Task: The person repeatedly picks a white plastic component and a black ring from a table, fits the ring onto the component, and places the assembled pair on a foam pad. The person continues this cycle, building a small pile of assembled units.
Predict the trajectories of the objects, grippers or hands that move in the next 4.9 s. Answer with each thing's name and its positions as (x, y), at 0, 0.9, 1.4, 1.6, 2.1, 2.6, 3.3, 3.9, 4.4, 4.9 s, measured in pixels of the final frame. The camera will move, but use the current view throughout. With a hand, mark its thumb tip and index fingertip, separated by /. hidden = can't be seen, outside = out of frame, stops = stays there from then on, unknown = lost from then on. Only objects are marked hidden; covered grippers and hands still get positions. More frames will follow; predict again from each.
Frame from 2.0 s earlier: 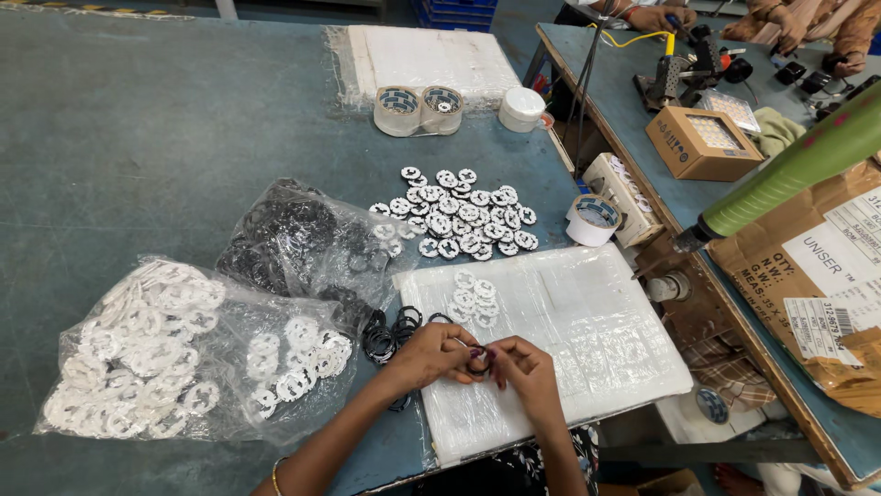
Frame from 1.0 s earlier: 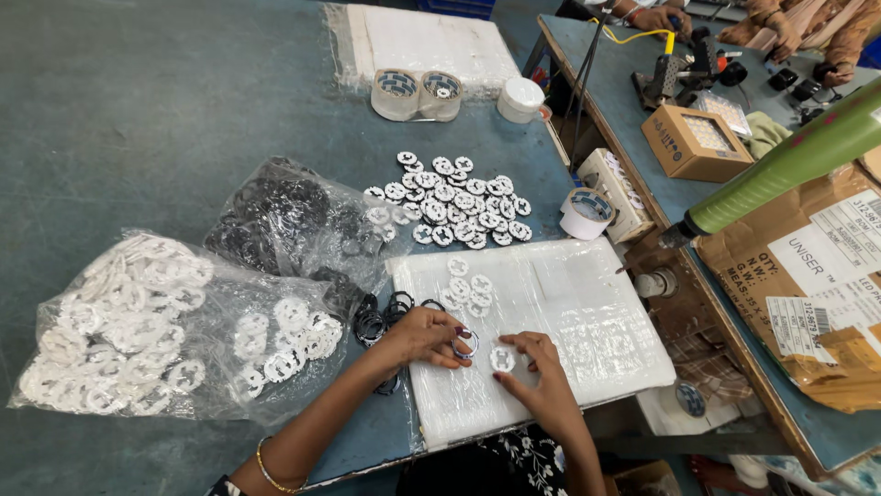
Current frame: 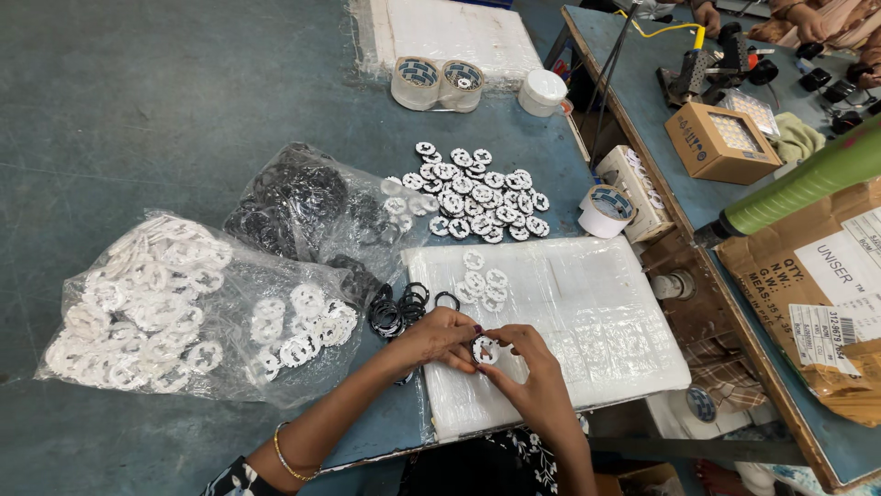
black plastic ring: (447, 303) (447, 303) (447, 303) (447, 303) (447, 303) (447, 303) (447, 303) (455, 309) (455, 323) (457, 322)
white slotted plastic disc: (496, 278) (496, 278) (496, 278) (496, 278) (496, 278) (496, 278) (496, 278) (496, 278) (496, 278) (507, 317)
left hand: (479, 327)/(480, 344) (474, 352)/(484, 342) (474, 342)/(476, 330) (479, 338)/(477, 330) (490, 347)/(485, 336) (477, 344)/(465, 335) (391, 260)/(401, 253) (440, 279)/(449, 287) (457, 317)/(468, 313) (453, 300)/(471, 310)
right hand: (480, 370)/(488, 335) (486, 367)/(490, 343) (500, 353)/(497, 344) (499, 344)/(497, 336) (500, 348)/(502, 351) (489, 340)/(482, 346) (446, 258)/(445, 246) (469, 329)/(474, 324) (490, 300)/(502, 277) (496, 326)/(520, 314)

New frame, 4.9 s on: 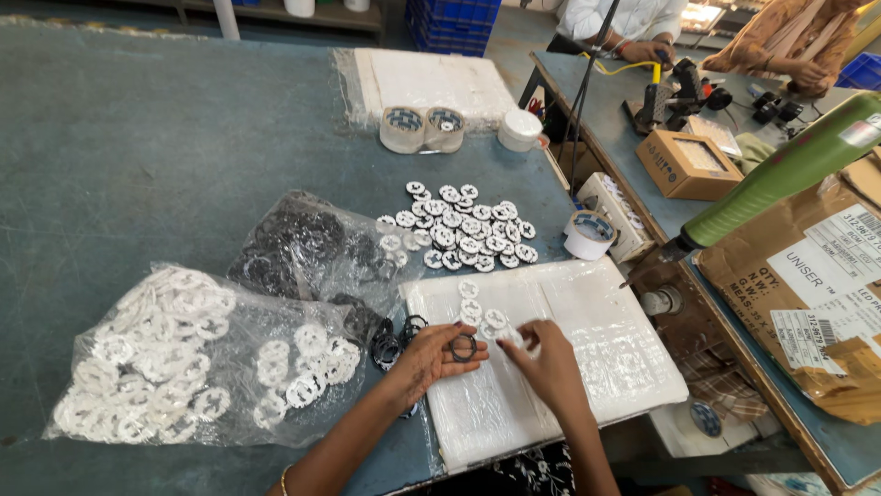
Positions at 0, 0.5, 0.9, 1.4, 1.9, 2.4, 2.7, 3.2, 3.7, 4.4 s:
black plastic ring: (463, 347) (473, 356) (474, 359) (480, 347) (493, 357) (487, 370) (488, 371) (491, 371) stops
white slotted plastic disc: (511, 338) (518, 371) (516, 372) (475, 377) (502, 379) (506, 369) (497, 370) stops
left hand: (459, 324)/(476, 333) (467, 326)/(487, 344) (470, 330)/(487, 348) (484, 339)/(489, 328) (482, 356)/(493, 349) (483, 354)/(498, 357) (478, 346)/(500, 359) (482, 354)/(502, 361) (483, 352)/(503, 362) (486, 359)/(501, 369)
right hand: (501, 346)/(523, 333) (518, 391)/(513, 357) (510, 392)/(515, 353) (482, 390)/(475, 369) (507, 396)/(496, 367) (503, 386)/(506, 356) (493, 388)/(502, 358) (487, 386)/(495, 355) (494, 387)/(494, 351) (497, 393)/(494, 360)

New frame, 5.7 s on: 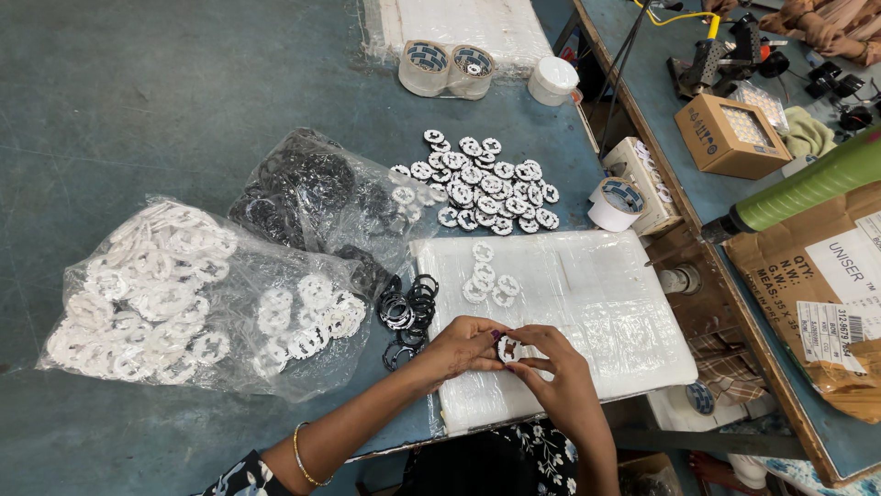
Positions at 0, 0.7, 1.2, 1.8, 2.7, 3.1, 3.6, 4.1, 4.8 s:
black plastic ring: (507, 349) (501, 347) (502, 338) (508, 337) (520, 332) (512, 331) (532, 201) hidden hidden
white slotted plastic disc: (508, 349) (501, 347) (502, 341) (508, 337) (520, 330) (513, 328) (532, 199) hidden hidden
black plastic ring: hidden hidden hidden hidden hidden hidden (438, 297) (441, 294) (519, 346)
left hand: (498, 330)/(511, 338) (501, 350)/(511, 338) (490, 341)/(499, 320) (510, 337)/(510, 328) (517, 332)/(516, 320) (506, 327)/(506, 323) (538, 390)/(537, 391) (532, 397)/(530, 397) (519, 336)/(525, 335)
right hand: (510, 366)/(507, 332) (506, 365)/(500, 333) (518, 345)/(516, 339) (525, 345)/(524, 333) (528, 343)/(530, 331) (519, 337)/(522, 331) (520, 190)/(520, 166) (446, 287)/(454, 289) (531, 333)/(530, 341)

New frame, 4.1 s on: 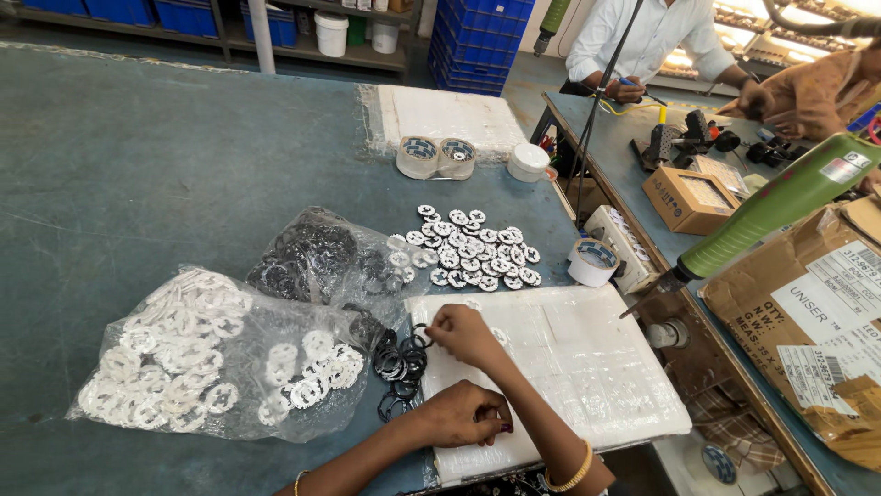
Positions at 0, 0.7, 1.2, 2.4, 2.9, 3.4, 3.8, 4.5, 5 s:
black plastic ring: (421, 335) (488, 378) (486, 377) (495, 368) (495, 368) (496, 375) (494, 375) (497, 328) hidden
white slotted plastic disc: (498, 336) (498, 336) (495, 335) (487, 382) (488, 382) (488, 387) (484, 387) (494, 335) hidden
left hand: (503, 428)/(503, 431) (491, 372)/(498, 373) (487, 376)/(493, 375) (476, 362)/(496, 368) (479, 361)/(498, 368) (491, 372)/(500, 375) (485, 379)/(500, 366) (479, 363)/(479, 357) (492, 389)/(492, 394)
right hand: (428, 331)/(436, 334) (502, 370)/(502, 379) (495, 344)/(501, 323) (496, 388)/(496, 355) (496, 388)/(497, 358) (494, 394)/(499, 369) (504, 382)/(502, 375) (508, 323)/(505, 322) (441, 313)/(435, 308)

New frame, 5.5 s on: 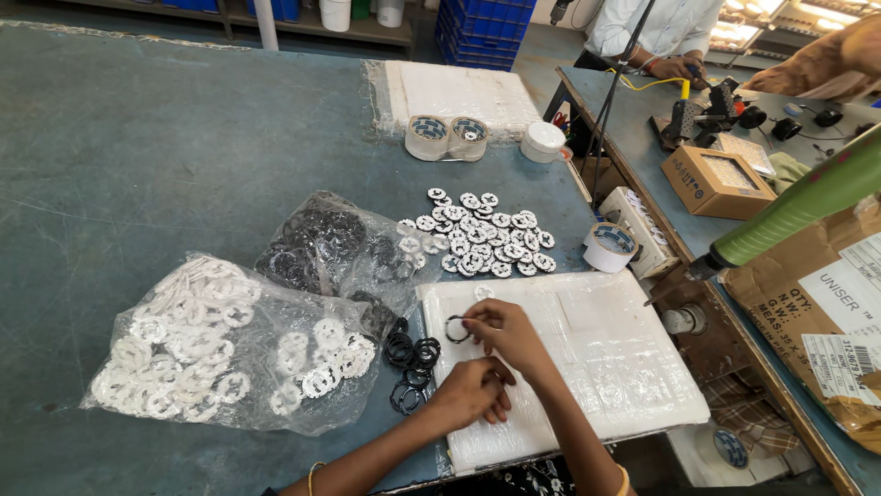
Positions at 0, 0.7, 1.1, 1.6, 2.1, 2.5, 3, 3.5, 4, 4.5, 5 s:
black plastic ring: (457, 328) (514, 361) (512, 367) (500, 371) stops
white slotted plastic disc: (508, 335) (508, 335) (508, 335) (510, 335) (529, 362) (527, 362) (502, 367) (500, 365) stops
left hand: (498, 384)/(511, 386) (501, 359)/(507, 357) (511, 367)/(511, 364) (500, 366)/(506, 361) (495, 360)/(500, 355) (496, 359)/(501, 353) (485, 344)/(503, 355) (486, 344)/(498, 351) (484, 358)/(501, 358) (489, 359)/(503, 360) (491, 359)/(501, 360)
right hand: (466, 325)/(466, 322) (528, 352)/(518, 346) (524, 366)/(515, 357) (512, 349)/(516, 324) (536, 378)/(538, 352) (528, 381)/(534, 348) (505, 383)/(514, 351) (504, 380)/(508, 349) (498, 380)/(508, 354) (500, 380)/(512, 357) (510, 371)/(510, 360)

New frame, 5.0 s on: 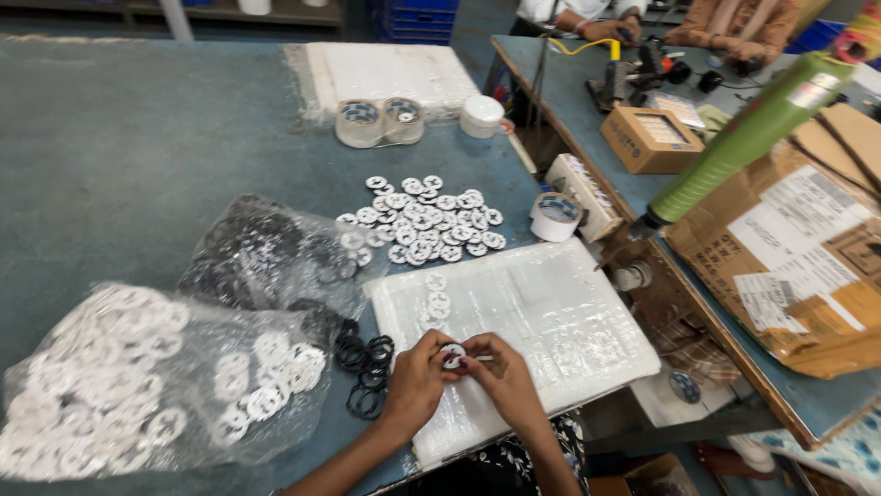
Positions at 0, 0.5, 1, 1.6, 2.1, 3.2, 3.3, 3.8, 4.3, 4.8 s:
black plastic ring: (452, 355) (460, 364) (458, 362) (457, 369) (456, 368) (481, 278) (469, 262) hidden hidden hidden
white slotted plastic disc: (452, 355) (459, 363) (457, 360) (456, 368) (455, 366) (482, 276) (469, 261) hidden hidden hidden
white slotted plastic disc: (436, 282) (436, 282) (436, 282) (436, 282) (436, 282) (436, 282) (436, 282) (439, 288) (500, 353) (487, 389)
left hand: (443, 350)/(454, 350) (452, 360)/(452, 352) (446, 357)/(447, 353) (447, 365)/(442, 364) (443, 366)/(448, 359) (472, 395)/(472, 396) (478, 413)/(476, 413) (466, 389)/(467, 391) (405, 374)/(392, 343) (410, 351)/(411, 330)
right hand: (463, 360)/(463, 348) (470, 368)/(472, 360) (469, 367)/(466, 359) (471, 377)/(473, 370) (466, 371)/(466, 366) (483, 271)/(484, 276) (469, 251)/(472, 254) (441, 305)/(428, 282) (500, 367)/(499, 349) (508, 415)/(500, 372)

